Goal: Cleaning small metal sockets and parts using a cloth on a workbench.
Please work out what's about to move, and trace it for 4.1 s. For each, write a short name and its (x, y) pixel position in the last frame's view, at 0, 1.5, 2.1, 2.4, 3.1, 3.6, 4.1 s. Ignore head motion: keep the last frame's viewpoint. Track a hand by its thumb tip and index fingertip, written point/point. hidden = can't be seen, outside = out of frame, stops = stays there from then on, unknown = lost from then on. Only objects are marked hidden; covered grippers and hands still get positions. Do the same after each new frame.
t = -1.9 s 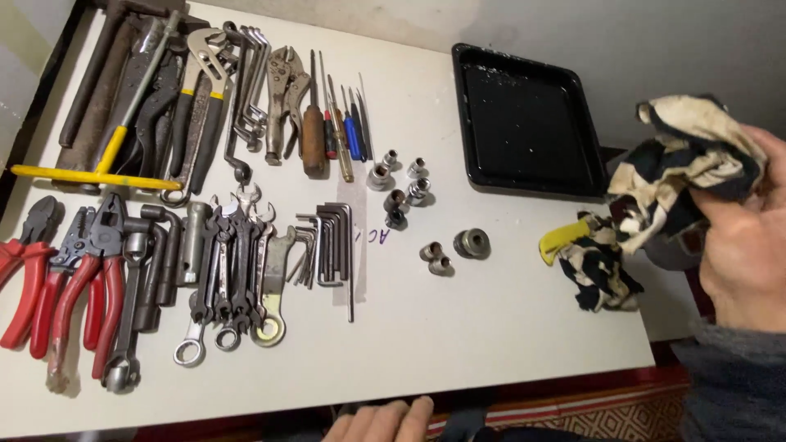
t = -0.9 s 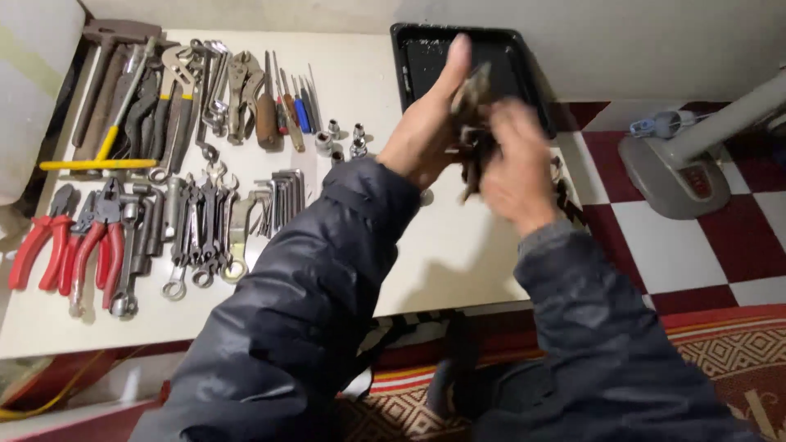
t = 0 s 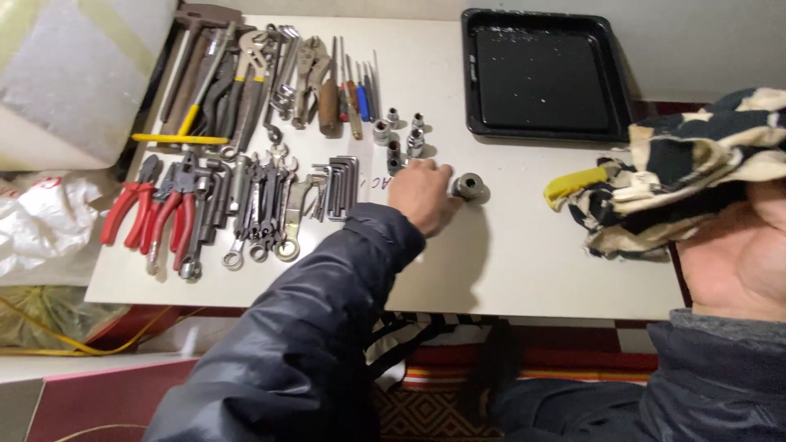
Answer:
black and cream striped cloth: (700, 160) (520, 198) (496, 213) (521, 203) (520, 201) (516, 200) (515, 212)
round silver metal socket: (470, 184) hidden hidden (475, 198) (484, 204) (488, 198) hidden
left hand: (462, 200)/(443, 181) (495, 228)/(507, 192) (468, 243)/(478, 205) (483, 218)/(465, 175) (498, 225)/(491, 183) (505, 210)/(487, 184) (488, 217)/(496, 203)
right hand: (762, 153)/(720, 114) (496, 210)/(513, 162) (481, 212)/(489, 191) (526, 171)/(518, 169) (498, 200)/(516, 171) (496, 187)/(512, 169) (509, 194)/(497, 182)

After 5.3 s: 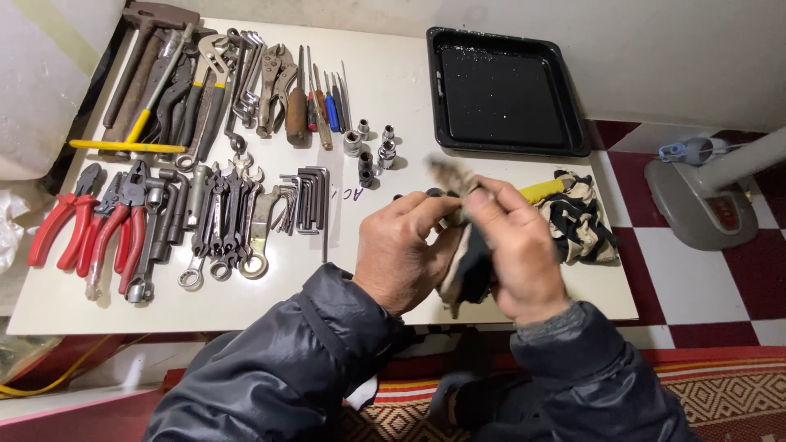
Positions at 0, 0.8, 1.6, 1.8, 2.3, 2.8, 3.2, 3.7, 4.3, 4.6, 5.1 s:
black and cream striped cloth: (467, 239) (474, 223) (472, 243) (473, 252) (474, 248) (481, 244) (468, 236) (473, 236) (484, 271) (467, 256) (528, 243)
round silver metal socket: hidden hidden hidden (466, 215) (465, 212) (465, 209) (463, 208) (461, 207) (459, 205) (448, 242) (448, 212)
left hand: (453, 226)/(458, 211) (455, 224)/(457, 215) (456, 228)/(465, 212) (463, 226)/(466, 204) (459, 228)/(466, 208) (478, 224)/(466, 206) (452, 201)/(462, 213) (459, 194)/(462, 210) (473, 222)/(463, 183) (460, 213)/(454, 250) (445, 209)/(457, 194)
right hand: (472, 192)/(461, 175) (465, 207)/(485, 168) (478, 197)/(474, 195) (483, 187)/(467, 193) (475, 186)/(458, 182) (500, 180)/(479, 187) (466, 208)/(461, 187) (469, 209)/(477, 196) (468, 229)/(463, 219) (460, 253)/(454, 251) (549, 198)/(522, 183)

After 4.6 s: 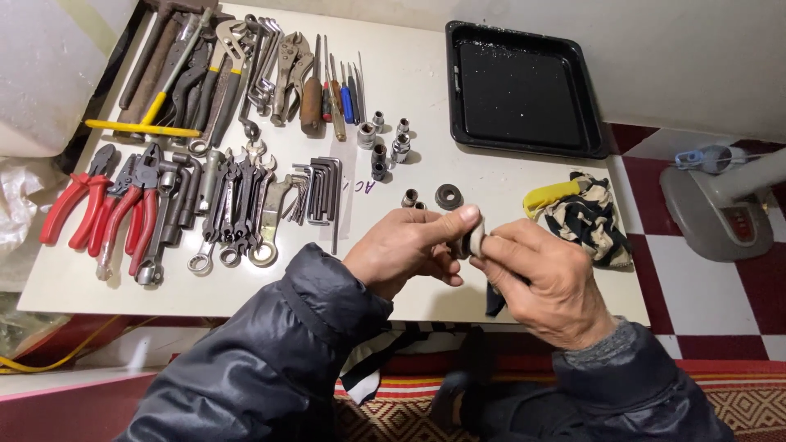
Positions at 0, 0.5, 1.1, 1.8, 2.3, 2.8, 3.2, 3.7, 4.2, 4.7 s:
black and cream striped cloth: (484, 254) (545, 243) (530, 244) (500, 232) (516, 227) (514, 226) (492, 230) (536, 254) (545, 229) (543, 244)
round silver metal socket: (464, 239) (465, 209) (492, 231) (464, 242) hidden hidden hidden hidden hidden hidden
left hand: (478, 209)/(470, 248) (463, 205)/(474, 191) (481, 227)/(495, 221) (511, 255)/(484, 252) (492, 220)/(492, 216) (462, 170)/(467, 180) (462, 170)/(469, 175) (514, 261)/(481, 269) (503, 215)/(498, 202) (548, 264)/(535, 263)
right hand: (476, 251)/(470, 248) (571, 199)/(543, 183) (551, 185)/(539, 172) (515, 213)/(521, 180) (518, 228)/(521, 209) (561, 245)/(566, 202) (533, 256)/(526, 227) (553, 230)/(584, 227) (603, 245)/(597, 234) (541, 241)/(564, 200)

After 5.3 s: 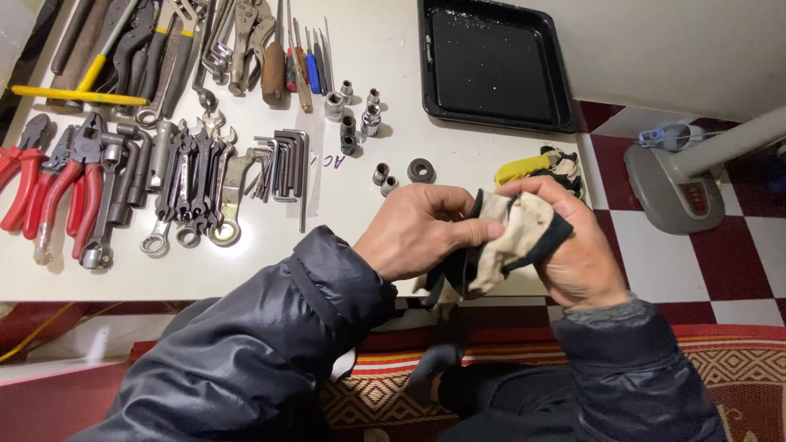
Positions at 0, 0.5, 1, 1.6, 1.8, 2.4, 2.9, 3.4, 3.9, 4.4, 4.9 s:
black and cream striped cloth: (510, 239) (493, 219) (503, 200) (494, 211) (482, 218) (474, 207) (498, 211) (509, 213) (467, 244) (491, 204) (497, 216)
left hand: (494, 223)/(476, 226) (489, 210)/(486, 217) (467, 183)/(435, 215) (472, 216)/(466, 221) (511, 234)/(472, 256) (497, 229)/(477, 199) (481, 229)/(451, 244) (477, 191)/(475, 189) (475, 178)/(474, 199) (466, 209)/(469, 141) (500, 239)/(489, 158)
right hand: (501, 228)/(507, 189) (491, 202)/(516, 168) (571, 182)/(563, 174) (529, 205)/(537, 183) (514, 205)/(506, 186) (499, 216)/(499, 199) (545, 202)/(541, 191) (561, 207)/(563, 187) (482, 242)/(472, 199) (576, 185)/(470, 207) (505, 213)/(526, 190)

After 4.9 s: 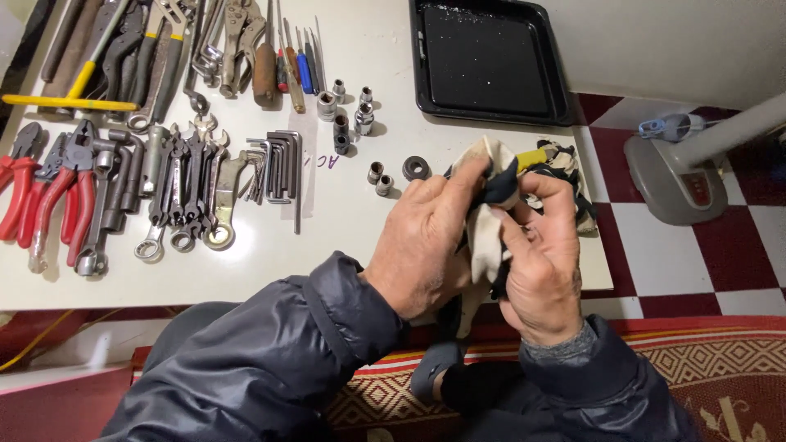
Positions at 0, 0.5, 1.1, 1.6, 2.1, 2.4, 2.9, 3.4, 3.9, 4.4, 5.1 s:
black and cream striped cloth: (489, 215) (493, 235) (510, 248) (487, 206) (482, 223) (472, 252) (480, 270) (498, 245) (486, 254) (484, 273) (506, 249)
round silver metal socket: hidden hidden (480, 215) (474, 213) (469, 211) (466, 210) (463, 208) (459, 206) (469, 214) (465, 200) (477, 216)
left hand: (493, 239)/(478, 156) (497, 263)/(496, 203) (502, 237)/(495, 189) (481, 185)/(477, 231) (468, 184)/(472, 178) (474, 214)/(477, 191) (482, 218)/(478, 205) (456, 175)/(462, 197) (472, 194)/(466, 202) (488, 210)/(465, 191) (488, 239)/(481, 186)
right hand: (497, 212)/(518, 188) (501, 241)/(486, 179) (549, 193)/(504, 195) (500, 199)/(502, 186) (487, 207)/(492, 195) (484, 235)/(469, 230) (502, 256)/(470, 238) (530, 213)/(517, 168) (510, 199)/(491, 192) (504, 214)/(485, 198) (516, 192)/(496, 168)

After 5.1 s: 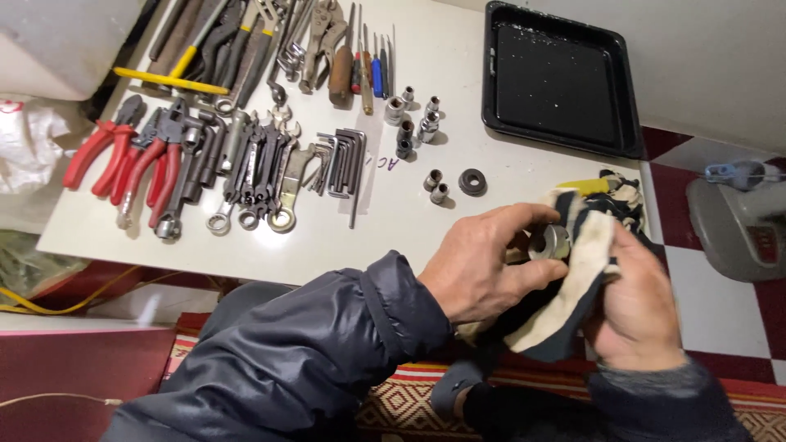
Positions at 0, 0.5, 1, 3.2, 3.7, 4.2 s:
black and cream striped cloth: (567, 280) (635, 297) (560, 324) hidden (638, 280) (713, 294)
round silver metal socket: (550, 243) (481, 240) hidden outside stops
left hand: (560, 267)/(555, 213) (493, 257)/(482, 222) (431, 127)/(425, 111) (467, 157)/(465, 141) (470, 196)/(454, 173) (474, 179)/(472, 182)
right hand: (587, 224)/(566, 197) (699, 262)/(676, 242) (598, 314)/(597, 277) unknown

